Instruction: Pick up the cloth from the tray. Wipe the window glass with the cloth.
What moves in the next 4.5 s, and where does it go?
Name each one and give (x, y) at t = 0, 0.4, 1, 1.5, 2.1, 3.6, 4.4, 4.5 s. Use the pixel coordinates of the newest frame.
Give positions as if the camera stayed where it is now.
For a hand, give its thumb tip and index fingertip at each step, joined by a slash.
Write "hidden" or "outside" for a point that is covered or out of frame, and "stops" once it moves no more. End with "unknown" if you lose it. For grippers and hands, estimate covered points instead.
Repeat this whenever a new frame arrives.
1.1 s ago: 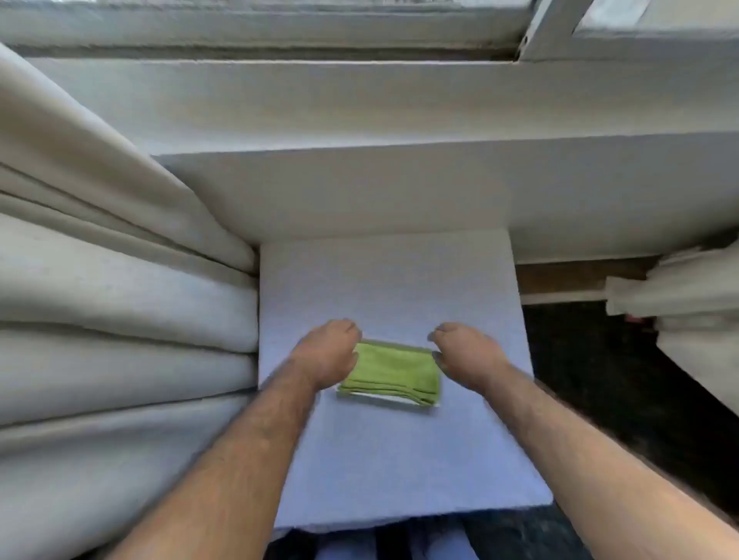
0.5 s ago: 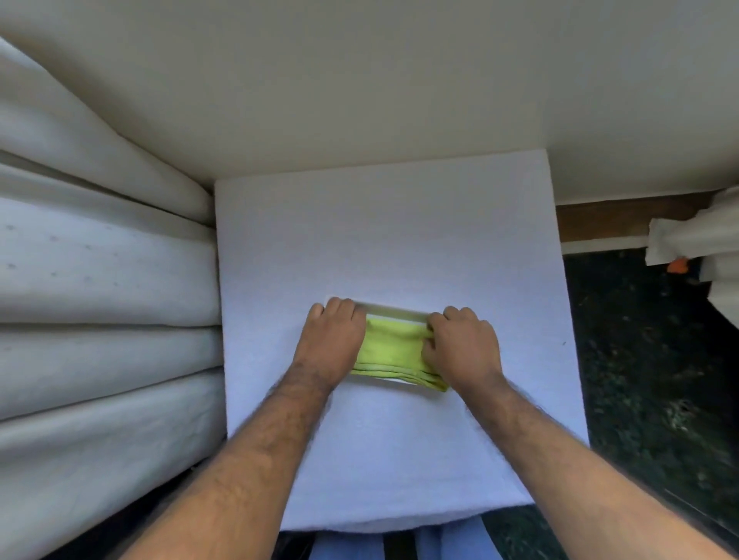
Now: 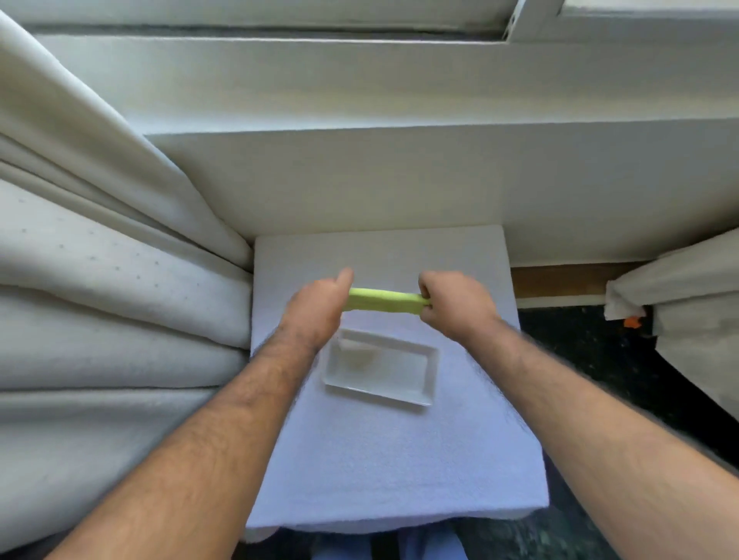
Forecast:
folded green cloth: (386, 301) outside hidden hidden hidden hidden hidden hidden
left hand: (323, 301)/(342, 285) (257, 1)/outside unknown
right hand: (431, 305)/(430, 297) outside unknown

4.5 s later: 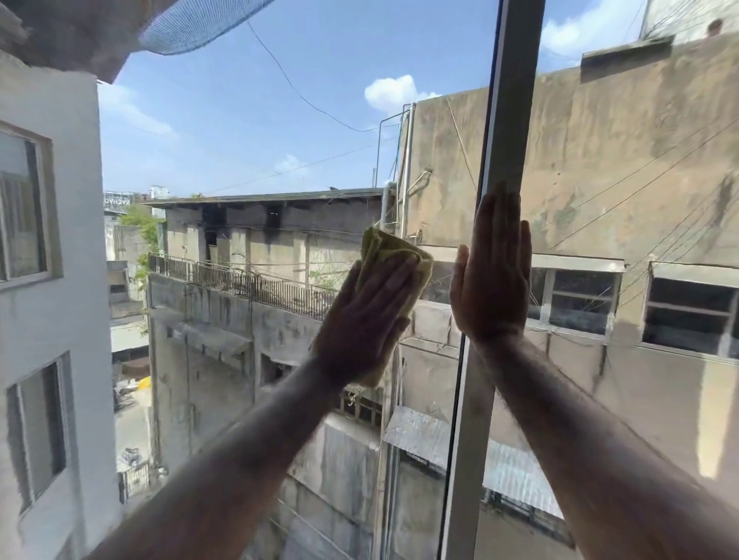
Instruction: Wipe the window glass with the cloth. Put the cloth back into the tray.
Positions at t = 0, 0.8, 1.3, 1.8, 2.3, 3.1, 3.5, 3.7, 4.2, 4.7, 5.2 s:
folded green cloth: (376, 303) (260, 223) (244, 270) (340, 287) (357, 268) (333, 247) (338, 250) (335, 253) (353, 267) (337, 453) outside
left hand: (400, 310)/(411, 269) (292, 216)/(266, 168) (275, 267)/(262, 221) (363, 294)/(367, 250) (393, 286)/(388, 236) (391, 257)/(351, 199) (322, 210)/(337, 182) (315, 197)/(334, 164) (325, 221)/(313, 208) (285, 435)/(272, 440) outside
right hand: (476, 244)/(503, 195) (470, 241)/(502, 196) (471, 240)/(504, 195) (469, 238)/(503, 195) (468, 240)/(504, 197) (465, 240)/(502, 197) (463, 242)/(502, 197) (458, 241)/(500, 197) (377, 311)/(393, 275) (389, 452)/(394, 446) outside

